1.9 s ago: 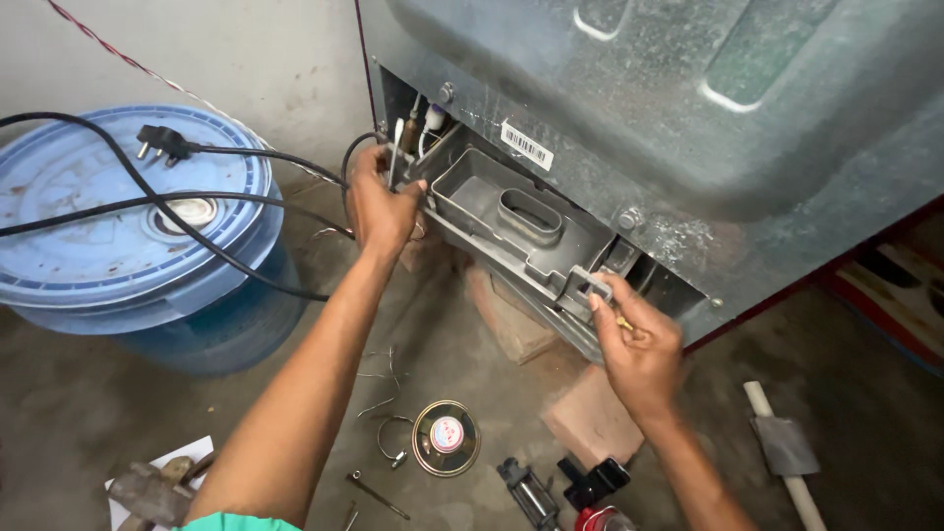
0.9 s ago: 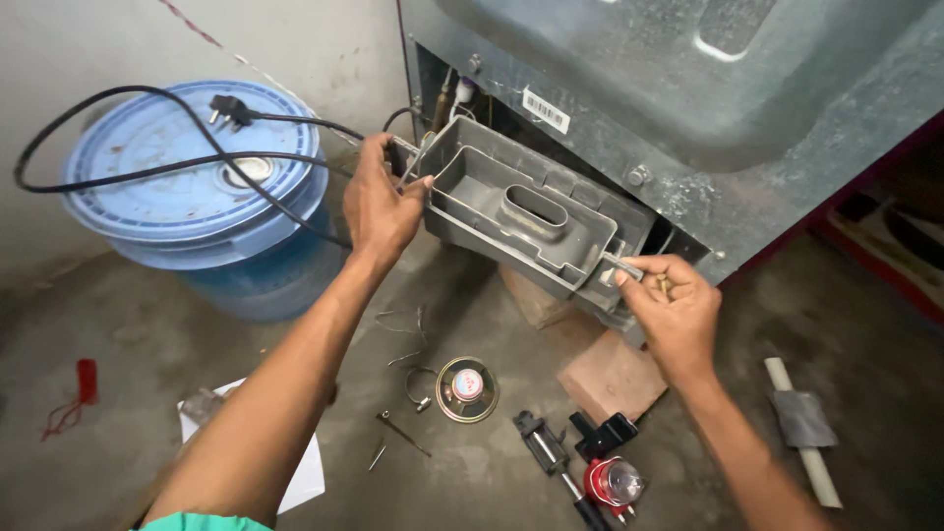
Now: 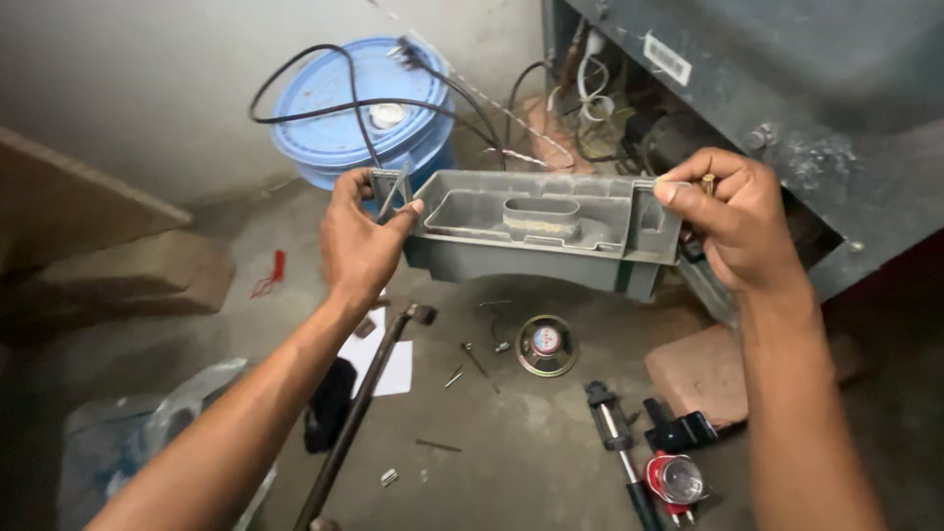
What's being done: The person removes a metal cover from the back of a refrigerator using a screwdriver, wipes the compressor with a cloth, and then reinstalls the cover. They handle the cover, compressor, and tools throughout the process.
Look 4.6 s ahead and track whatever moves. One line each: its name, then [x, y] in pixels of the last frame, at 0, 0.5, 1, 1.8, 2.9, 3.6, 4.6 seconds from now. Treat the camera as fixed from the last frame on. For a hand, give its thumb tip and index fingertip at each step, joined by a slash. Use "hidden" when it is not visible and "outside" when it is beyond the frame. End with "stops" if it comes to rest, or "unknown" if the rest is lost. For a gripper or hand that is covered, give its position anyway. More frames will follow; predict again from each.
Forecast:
gray drip tray cover: [534, 229] [486, 240] [496, 263] [512, 394] [502, 378] stops
black-handled screwdriver: [391, 199] [329, 206] [328, 189] [412, 316] [427, 308] [502, 328] [521, 331]
left hand: [416, 209]/[377, 182] [372, 197]/[345, 172] [386, 198]/[363, 191] [427, 332]/[420, 334] [432, 315]/[434, 312] [509, 338]/[511, 328] [525, 340]/[530, 327]
right hand: [668, 190]/[668, 191] [637, 181]/[634, 173] [675, 147]/[674, 155] [595, 296]/[590, 290] [615, 319]/[610, 307] [596, 322]/[598, 312] [583, 333]/[587, 316]

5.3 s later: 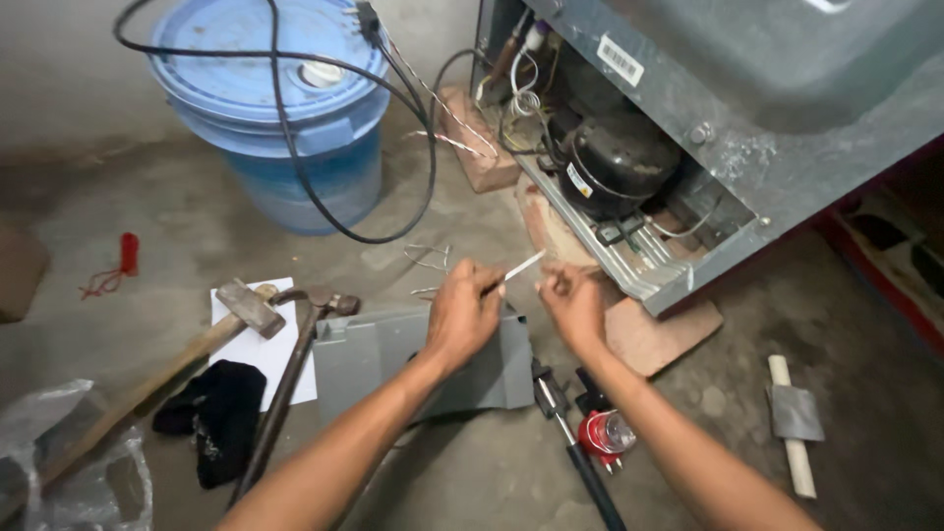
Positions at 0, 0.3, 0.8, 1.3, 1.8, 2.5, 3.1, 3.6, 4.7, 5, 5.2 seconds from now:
black-handled screwdriver: [509, 276] [526, 227] [553, 194] [527, 256] [503, 271] [484, 288] stops
black cloth: [215, 416] [215, 416] [215, 416] [215, 416] [215, 416] [215, 416] [279, 339] [537, 139] [598, 144] [564, 146] [588, 151]
left hand: [500, 290]/[502, 274] [526, 241]/[525, 226] [556, 205]/[557, 193] [512, 264]/[519, 259] [483, 279]/[492, 276] [324, 313]/[308, 313] [273, 316]/[243, 310] [539, 140]/[507, 128] [617, 161]/[599, 134] [580, 157]/[562, 143] [597, 159]/[574, 135]
right hand: [539, 289]/[546, 272] [601, 213]/[599, 203] [641, 190]/[649, 180] [572, 264]/[568, 256] [525, 296]/[524, 288] [510, 289]/[506, 280] [495, 249]/[490, 242] [527, 149]/[514, 132] [659, 139]/[613, 145] [619, 202]/[622, 155] [635, 188]/[618, 149]

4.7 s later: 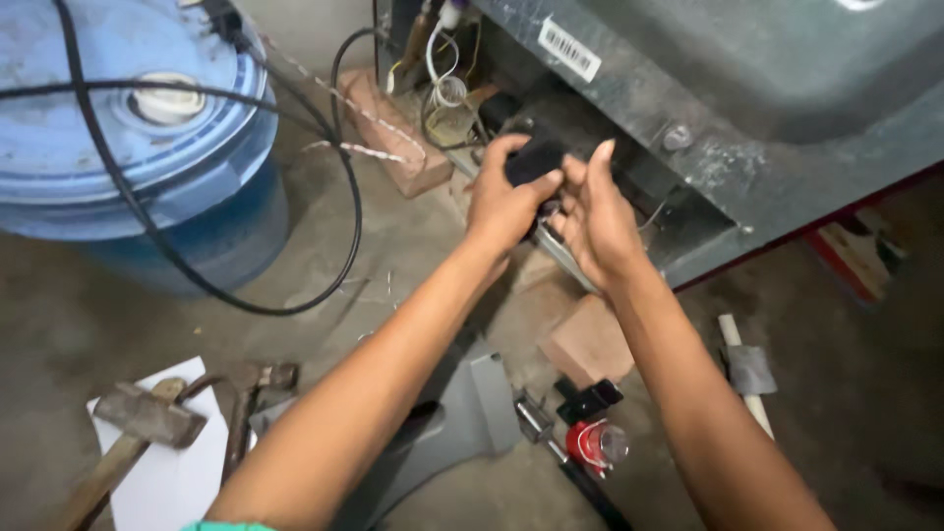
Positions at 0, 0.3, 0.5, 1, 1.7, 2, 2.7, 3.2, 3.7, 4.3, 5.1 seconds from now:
black cloth: [534, 162] [493, 164] [521, 163] [537, 144] [518, 111] [494, 73] [510, 178] [532, 174] [521, 196] [538, 197] [517, 192]
left hand: [557, 176]/[530, 142] [513, 170]/[488, 152] [530, 166]/[500, 140] [525, 176]/[529, 131] [525, 139]/[527, 102] [504, 81]/[499, 71] [499, 180]/[513, 148] [525, 195]/[524, 166] [537, 197]/[525, 175] [533, 205]/[531, 179] [537, 206]/[541, 180]
right hand: [602, 148]/[547, 152] [566, 223]/[562, 168] [581, 204]/[556, 162] [652, 136]/[618, 90] [642, 136]/[617, 95] [638, 139]/[615, 97] [644, 145]/[618, 103] [626, 197]/[604, 171] [601, 274]/[592, 234] [587, 288]/[584, 257] [574, 286]/[576, 249]

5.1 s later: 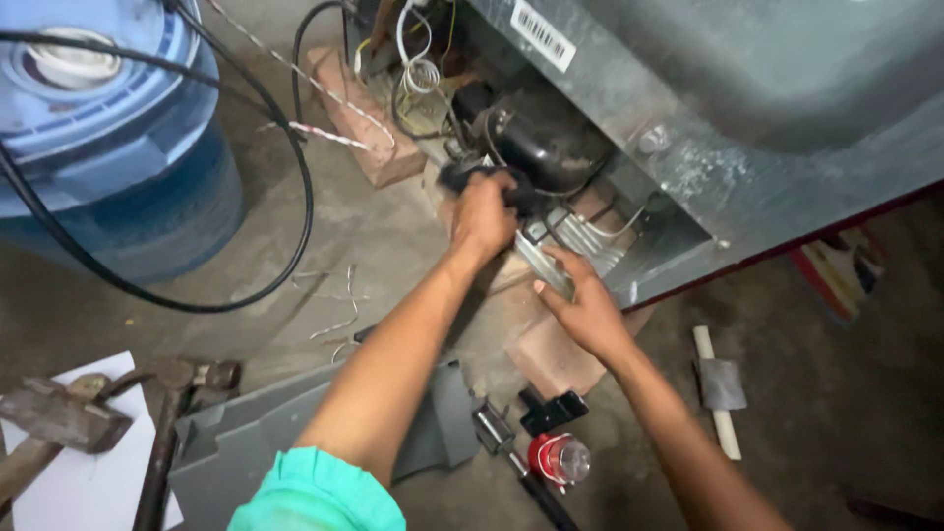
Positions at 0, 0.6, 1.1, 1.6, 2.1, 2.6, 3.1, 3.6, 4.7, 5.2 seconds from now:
black cloth: [487, 181] [520, 176] [527, 181] [536, 200] [542, 207] [534, 222] [497, 226] [531, 222] [507, 213] [499, 242]
left hand: [507, 199]/[513, 171] [520, 206]/[526, 177] [527, 214]/[539, 183] [530, 223]/[540, 192] [534, 218]/[537, 188] [533, 220]/[535, 204] [497, 198]/[510, 178] [521, 236]/[537, 200] [510, 216]/[506, 179] [492, 208]/[508, 199]
right hand: [539, 287]/[544, 247] [561, 203]/[535, 199] [556, 214]/[530, 212] [571, 214]/[533, 213] [568, 211]/[535, 216] [563, 217]/[532, 210] [538, 220]/[520, 216] [568, 210]/[521, 210] [541, 239]/[532, 223] [525, 239]/[527, 230]

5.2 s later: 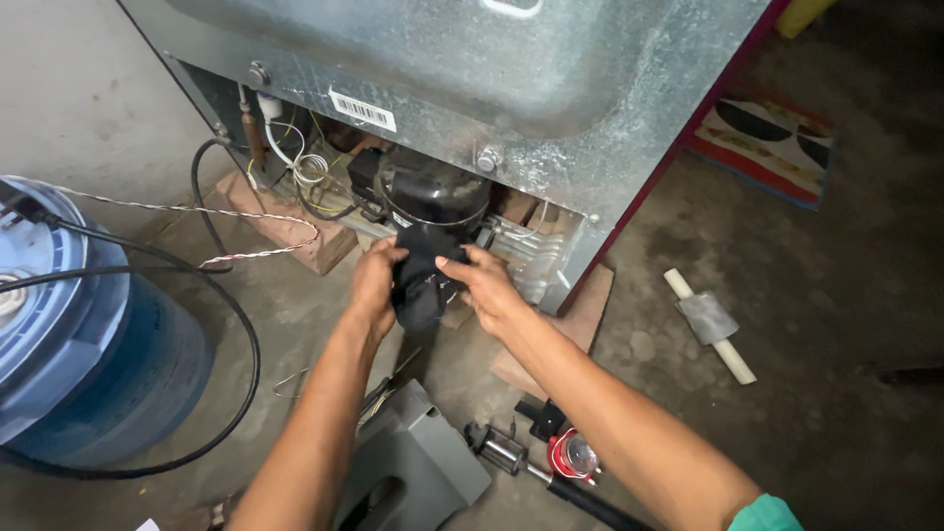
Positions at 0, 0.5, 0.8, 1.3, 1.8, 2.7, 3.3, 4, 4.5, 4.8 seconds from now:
black cloth: [422, 274] [426, 286] [413, 288] [425, 303] [429, 306] [412, 240] [406, 237] [404, 238] [423, 243] [438, 262]
left hand: [401, 249]/[414, 234] [420, 256]/[426, 242] [405, 254]/[419, 242] [422, 269]/[436, 256] [430, 264]/[439, 256] [411, 249]/[411, 222] [410, 248]/[398, 217] [410, 244]/[396, 221] [422, 243]/[416, 225] [435, 268]/[438, 237]
right hand: [442, 263]/[444, 252] [449, 270]/[459, 226] [445, 257]/[450, 211] [434, 247]/[442, 261] [433, 249]/[433, 253] [452, 263]/[442, 250] [465, 261]/[461, 240] [444, 256]/[439, 234] [467, 239]/[449, 236] [469, 242]/[449, 240]

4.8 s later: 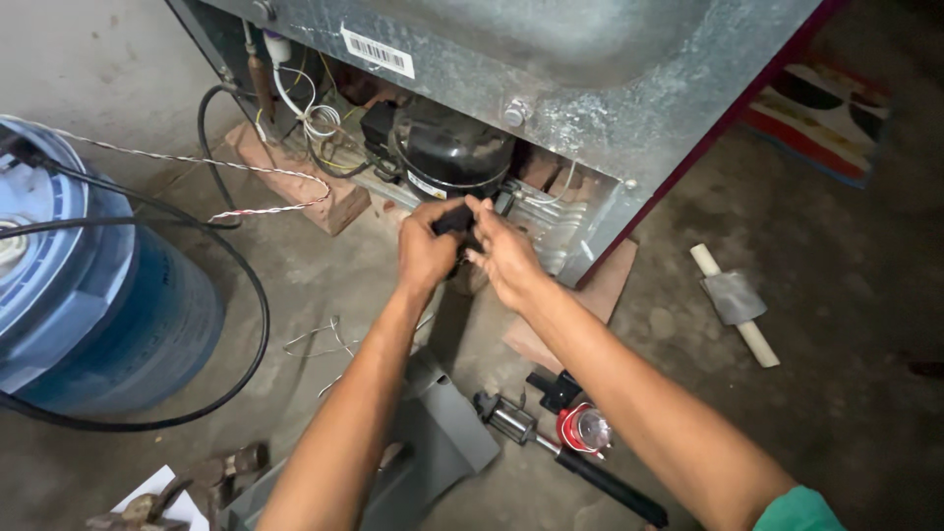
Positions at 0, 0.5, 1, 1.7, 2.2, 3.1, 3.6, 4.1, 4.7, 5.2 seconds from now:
black cloth: [454, 224] [451, 239] [431, 223] [432, 200] [439, 235] [465, 203] [455, 248] [532, 314] [607, 297] [598, 290]
left hand: [451, 230]/[456, 197] [428, 222]/[435, 198] [422, 205]/[398, 189] [432, 197]/[419, 177] [423, 221]/[435, 195] [424, 259]/[415, 204] [421, 240]/[427, 238] [489, 307]/[492, 296] [466, 310]/[468, 302] [447, 312]/[448, 303]
right hand: [488, 204]/[467, 201] [472, 218]/[476, 214] [465, 244]/[452, 226] [476, 222]/[468, 202] [468, 218]/[452, 199] [476, 212]/[483, 203] [485, 232]/[470, 215] [549, 299]/[534, 291] [625, 284]/[622, 278] [611, 280]/[617, 278]

